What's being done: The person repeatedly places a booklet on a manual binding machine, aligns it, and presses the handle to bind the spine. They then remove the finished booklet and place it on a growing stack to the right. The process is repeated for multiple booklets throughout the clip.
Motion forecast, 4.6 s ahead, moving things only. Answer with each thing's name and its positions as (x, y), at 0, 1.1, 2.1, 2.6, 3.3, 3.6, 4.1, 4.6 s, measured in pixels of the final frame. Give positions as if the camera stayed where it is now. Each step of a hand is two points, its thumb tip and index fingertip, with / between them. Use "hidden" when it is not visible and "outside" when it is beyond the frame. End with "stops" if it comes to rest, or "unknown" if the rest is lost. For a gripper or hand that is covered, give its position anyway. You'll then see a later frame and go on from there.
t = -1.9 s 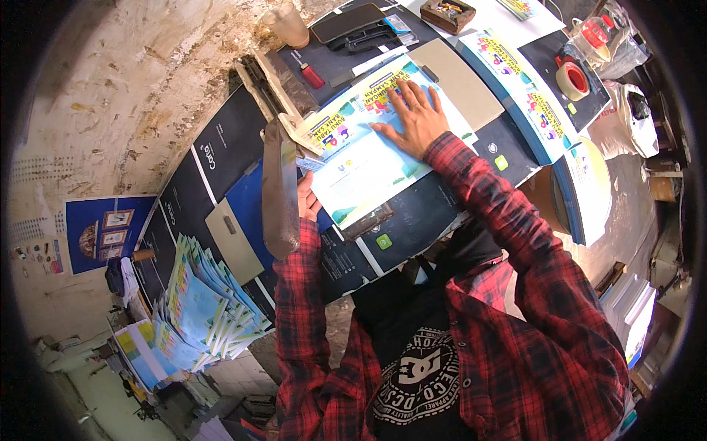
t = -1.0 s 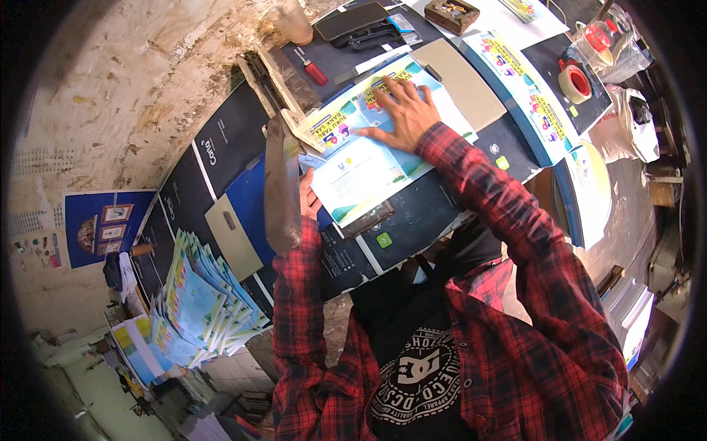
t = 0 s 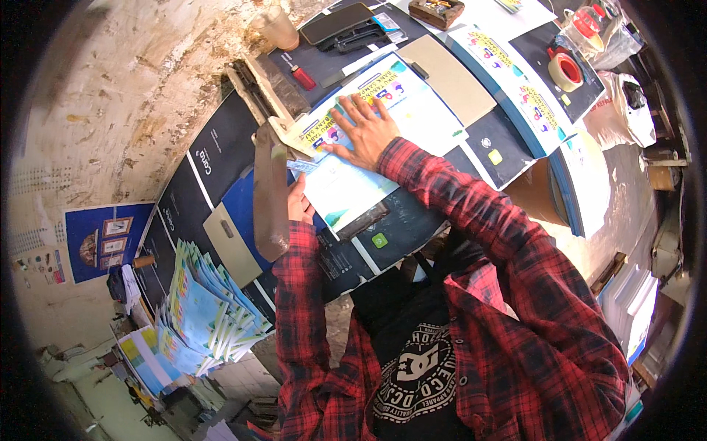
light blue printed booklet: (373, 141) (367, 138) (364, 163) (370, 137) (372, 128) (351, 145) (337, 161) (331, 166)
binding machine's metal lever handle: (271, 193) (271, 193) (251, 176) (293, 170) (341, 121) (341, 121) (341, 121) (301, 159)
left hand: (302, 177)/(306, 176) (341, 198)/(314, 181) (344, 187)/(316, 175) (344, 186)/(318, 173) (338, 188)/(320, 168) (322, 202)/(305, 182) (317, 202)/(299, 185) (316, 207)/(299, 190)
right hand: (329, 147)/(335, 109) (345, 145)/(346, 99) (252, 200)/(222, 164) (298, 220)/(279, 157) (411, 99)/(413, 64) (399, 101)/(393, 73) (259, 146)/(229, 123) (295, 229)/(270, 176)

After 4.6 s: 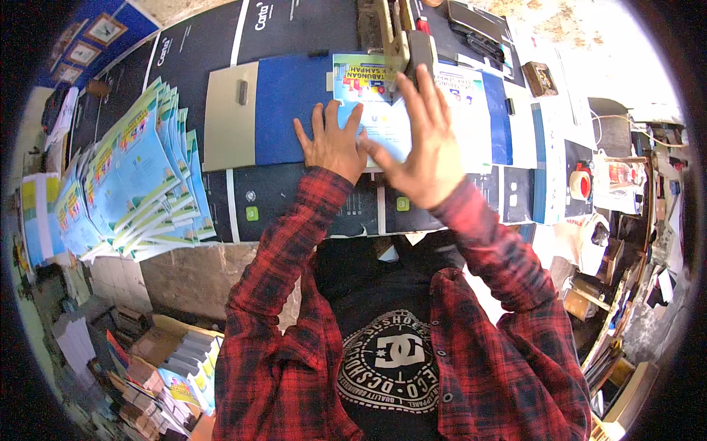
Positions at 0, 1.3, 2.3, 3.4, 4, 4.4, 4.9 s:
light blue printed booklet: (409, 112) (463, 111) (376, 113) (378, 122) (356, 116) (323, 122) (323, 126)
binding machine's metal lever handle: (425, 88) (461, 92) (461, 92) (461, 92) (461, 92) (461, 92) (427, 90)
left hand: (362, 135)/(359, 108) (267, 104)/(266, 111) (376, 139)/(356, 103) (379, 134)/(355, 100) (363, 133)/(341, 100) (340, 133)/(319, 101) (337, 137)/(313, 104)
right hand: (375, 139)/(402, 75) (380, 137)/(403, 97) (408, 134)/(426, 100) (455, 40)/(463, 18) (455, 97)/(447, 98) (444, 94)/(435, 92) (371, 102)/(390, 42)

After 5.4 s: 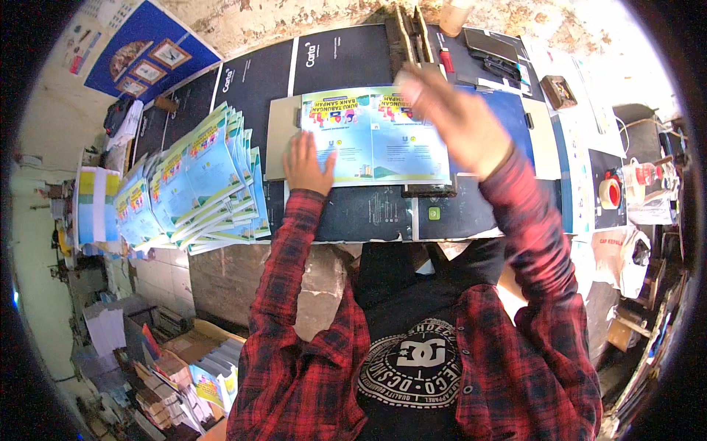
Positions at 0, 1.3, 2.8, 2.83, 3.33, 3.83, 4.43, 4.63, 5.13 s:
light blue printed booklet: (372, 136) (215, 155) (200, 159) stops
light blue printed booklet: (576, 168) (576, 168) (572, 171) (572, 171) (548, 237) (465, 167) (444, 143) (458, 141) (449, 141)
binding machine's metal lever handle: (442, 105) (459, 104) stops
left hand: (334, 154)/(311, 134) (235, 146)/(226, 138) (314, 195)/(310, 192) (317, 197)/(314, 193) (512, 265)/(501, 186) (410, 146)/(416, 154) (388, 124)/(395, 136) (396, 124)/(397, 132) (372, 122)/(372, 128)
right hand: (411, 102)/(419, 70) (513, 187)/(534, 172) (563, 175)/(587, 173) (563, 173)/(587, 172) (555, 236)/(554, 237) (465, 130)/(473, 118) (457, 137)/(471, 113) (460, 135)/(481, 112) (449, 130)/(471, 108)

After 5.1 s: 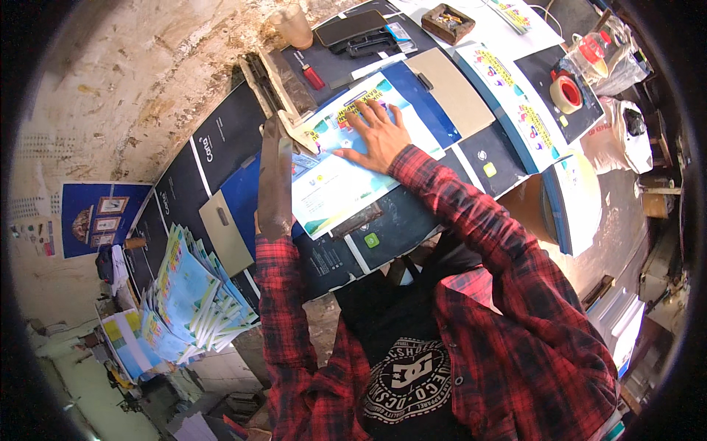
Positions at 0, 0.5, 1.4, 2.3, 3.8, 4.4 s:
light blue printed booklet: (353, 157) (369, 146) (362, 150) (370, 148) (366, 144) (358, 160)
binding machine's metal lever handle: (275, 179) (275, 179) (275, 179) (275, 179) (275, 179) (249, 180)
left hand: (278, 185)/(287, 185) (294, 174)/(299, 174) (280, 181)/(284, 180) (288, 174)/(292, 174) (336, 189)/(313, 172) (339, 186)/(315, 172)
right hand: (340, 153)/(352, 113) (356, 143)/(370, 98) (342, 147)/(362, 101) (349, 142)/(365, 95) (389, 112)/(395, 76) (209, 215)/(210, 143)

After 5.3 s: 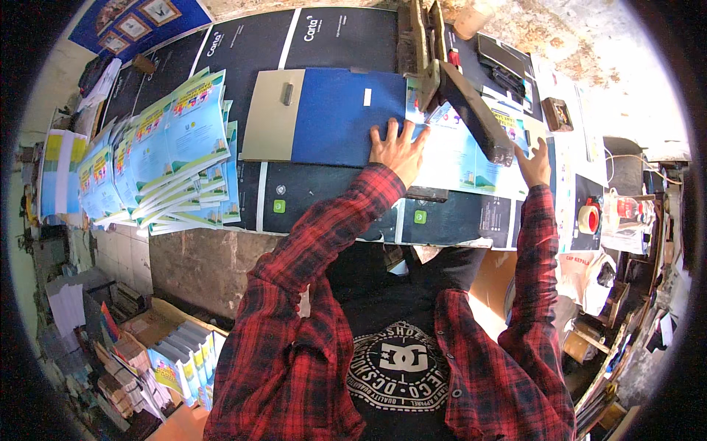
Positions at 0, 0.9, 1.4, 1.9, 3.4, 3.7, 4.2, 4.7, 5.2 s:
light blue printed booklet: (470, 141) (441, 134) (436, 140) (432, 139) (388, 128) (384, 128) (389, 129) stops
binding machine's metal lever handle: (477, 114) (477, 114) (451, 113) (468, 113) stops
left hand: (417, 152)/(427, 127) (380, 145)/(386, 122) (381, 147)/(387, 122) (375, 143)/(381, 121) (312, 111)/(309, 116) (313, 110)/(309, 116) (308, 111)/(304, 117) (358, 140)/(354, 107) (390, 154)/(375, 123)
right hand: (509, 144)/(540, 138) (481, 120)/(513, 98) (391, 160)/(431, 98) (461, 68)/(453, 36) (427, 150)/(451, 121) unknown

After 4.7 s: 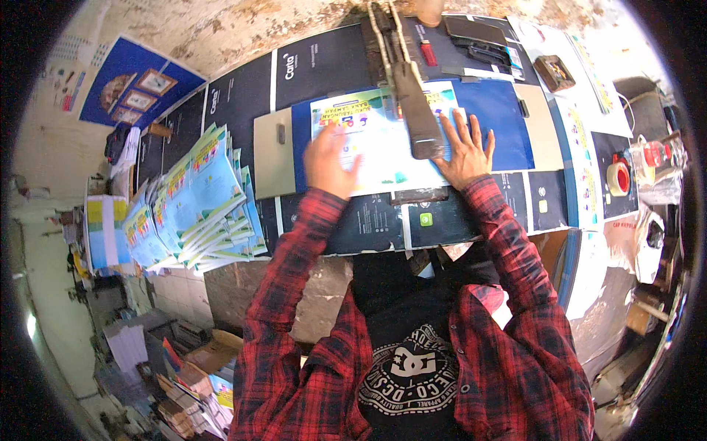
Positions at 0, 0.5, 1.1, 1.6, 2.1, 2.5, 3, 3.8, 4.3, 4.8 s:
light blue printed booklet: (389, 138) (389, 143) (388, 144) (403, 137) (371, 142) (359, 145) (355, 147) (368, 141) (338, 150) (199, 183)
binding machine's metal lever handle: (418, 110) (418, 110) (404, 112) (470, 99) (470, 99) (470, 99) (430, 125) (443, 103) stops
left hand: (357, 157)/(345, 128) (391, 163)/(370, 137) (391, 165)/(372, 139) (396, 162)/(377, 134) (370, 166)/(351, 140) (357, 167)/(338, 143) (357, 167)/(336, 143) (311, 145)/(289, 139) (266, 154)/(271, 151) (169, 186)/(157, 188)
right hand: (427, 149)/(444, 114) (423, 70)/(421, 38) (375, 174)/(394, 112) (487, 118)/(496, 113) (460, 113)/(457, 111) (445, 108)/(450, 106) (387, 107)/(370, 62) (454, 109)/(461, 101) (456, 151)/(461, 130) (498, 172)/(501, 151)

